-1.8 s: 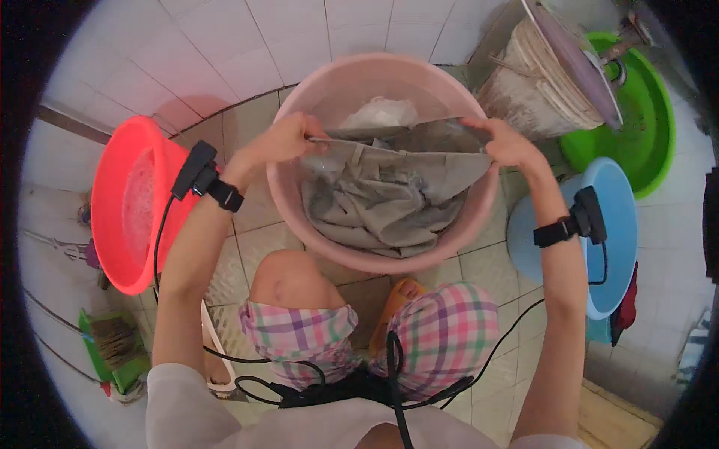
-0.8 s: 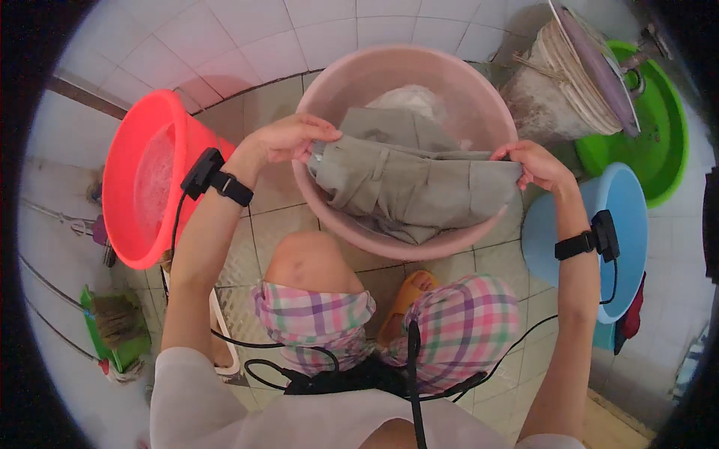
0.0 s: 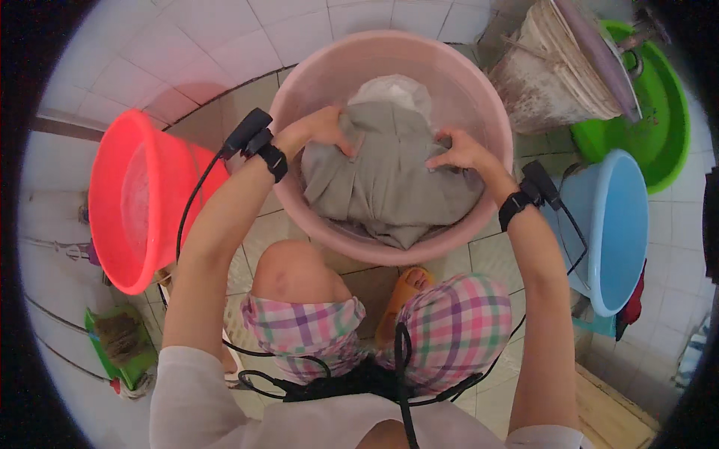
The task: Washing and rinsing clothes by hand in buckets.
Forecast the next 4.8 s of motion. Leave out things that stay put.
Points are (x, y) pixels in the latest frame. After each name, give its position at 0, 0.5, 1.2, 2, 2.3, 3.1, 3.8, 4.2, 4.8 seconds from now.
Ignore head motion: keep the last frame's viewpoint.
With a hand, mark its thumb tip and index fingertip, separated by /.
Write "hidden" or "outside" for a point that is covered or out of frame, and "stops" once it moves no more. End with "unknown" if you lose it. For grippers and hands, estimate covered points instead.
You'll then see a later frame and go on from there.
gray trousers: (389, 174) (382, 181) (402, 146) (379, 180) (387, 185) hidden outside outside (456, 5)
left hand: (351, 153)/(351, 121) (350, 158)/(348, 122) (390, 72)/(381, 75) (353, 160)/(342, 142) (361, 149)/(359, 136) unknown
right hand: (432, 164)/(437, 136) (426, 167)/(428, 151) (453, 87)/(449, 81) (419, 185)/(405, 161) (418, 199)/(414, 190) (434, 204)/(499, 129) (534, 72)/(508, 54) outside (553, 16)/(522, 11)

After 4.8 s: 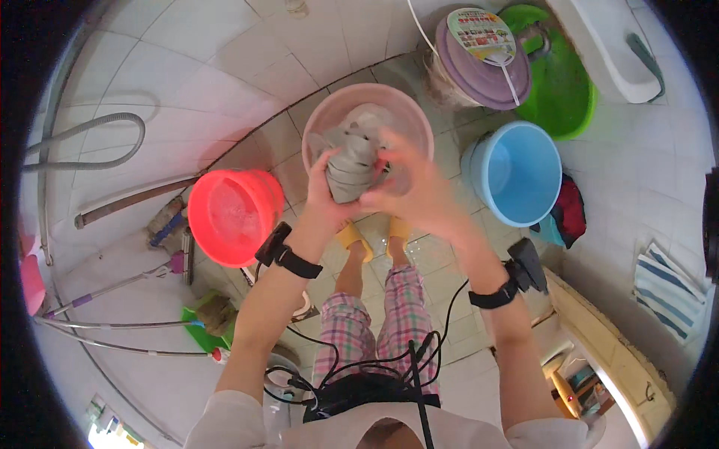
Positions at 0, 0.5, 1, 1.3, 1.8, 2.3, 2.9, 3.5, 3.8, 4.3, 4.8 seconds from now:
gray trousers: (352, 163) (338, 164) (353, 181) (361, 176) (360, 172) (360, 159) (371, 166) (371, 163) (380, 190) (348, 186) (361, 209)
left hand: (334, 147)/(364, 146) (307, 174)/(352, 163) (330, 232)/(373, 227) (370, 219)/(364, 203) (332, 204)/(351, 203) (326, 194)/(372, 188) (383, 220)/(369, 199) (397, 230)/(370, 205) (382, 219)/(392, 224) (330, 164)/(360, 163) (327, 161)/(360, 144)
right hand: (377, 188)/(388, 142) (358, 189)/(338, 174) (371, 126)/(358, 131) (355, 142)/(353, 146) (368, 133)/(359, 139) (374, 110)/(360, 117) (364, 143)/(361, 148) (371, 178)/(380, 172) (368, 177)/(377, 173) (331, 209)/(367, 178) (424, 233)/(411, 220)

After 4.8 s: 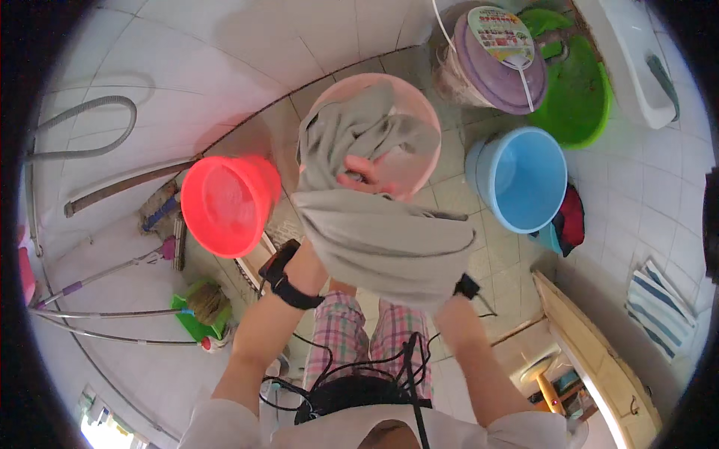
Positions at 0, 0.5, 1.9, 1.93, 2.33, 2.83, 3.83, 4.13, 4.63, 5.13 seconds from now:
gray trousers: (365, 213) (338, 193) (376, 192) (376, 192) (345, 210) (347, 205) (356, 212) (361, 219) (352, 245) (367, 247)
left hand: (333, 161)/(372, 145) (328, 206)/(367, 186) (374, 212)/(352, 148) (374, 215)/(357, 150) (338, 246)/(357, 226) (316, 210)/(346, 226) (339, 221)/(326, 160) (344, 236)/(352, 168) (339, 252)/(351, 210) (355, 265)/(360, 223)
right hand: (428, 239)/(413, 222) (424, 123)/(388, 105) (377, 128)/(393, 128) (377, 130)/(393, 127) (425, 108)/(405, 115) (413, 135)/(377, 137) (392, 126)/(386, 120) (397, 148)/(395, 134) (381, 215)/(374, 174) (372, 201)/(366, 176)

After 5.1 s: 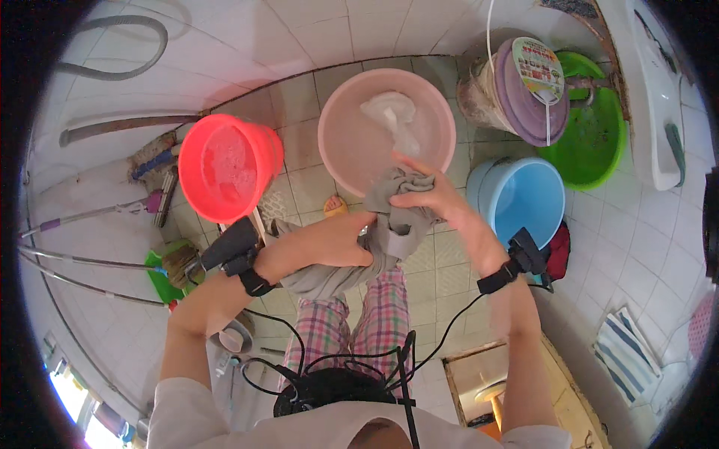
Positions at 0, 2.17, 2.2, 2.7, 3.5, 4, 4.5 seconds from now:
gray trousers: (382, 241) (478, 249) (468, 262) (469, 244) (473, 221) (530, 203) (510, 194)
left hand: (369, 257)/(378, 217) (411, 273)/(413, 242) (412, 295)/(423, 282) (477, 311)/(505, 310) (450, 241)/(473, 240) (497, 214)/(509, 191) (343, 194)/(348, 186)
right hand: (397, 197)/(395, 171) (424, 139)/(404, 147) (418, 138)/(400, 146) (413, 167)/(418, 152) (456, 167)/(459, 158) (555, 205)/(559, 198) (440, 204)/(438, 190)

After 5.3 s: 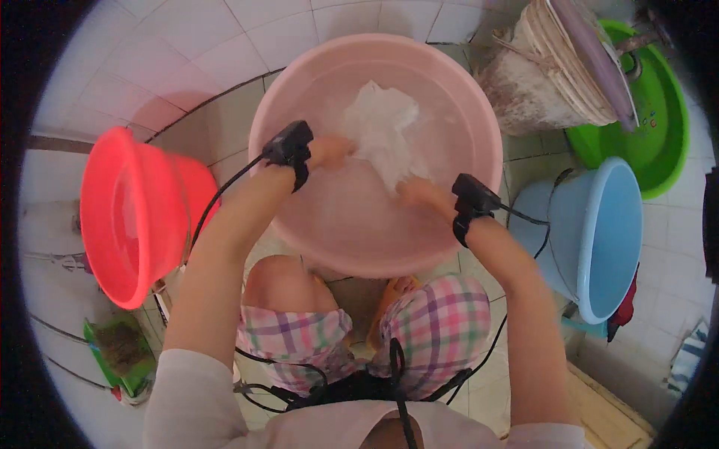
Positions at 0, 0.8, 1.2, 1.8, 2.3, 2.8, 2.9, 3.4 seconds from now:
white underwear: (382, 129) (344, 156) (357, 134) (353, 153) (348, 152) (345, 156) (366, 147) (354, 154)
left hand: (333, 163)/(351, 146) (301, 130)/(296, 118) (300, 173)/(303, 150) (273, 127)/(274, 114) (312, 160)/(301, 160) (293, 146)/(297, 151) (299, 118)/(301, 121) (274, 114)/(279, 89)
right hand: (395, 206)/(401, 191) (383, 126)/(384, 109) (372, 175)/(366, 146) (412, 109)/(412, 92) (366, 140)/(388, 127) (409, 139)/(407, 141) (437, 122)/(439, 121) (435, 110)/(433, 97)

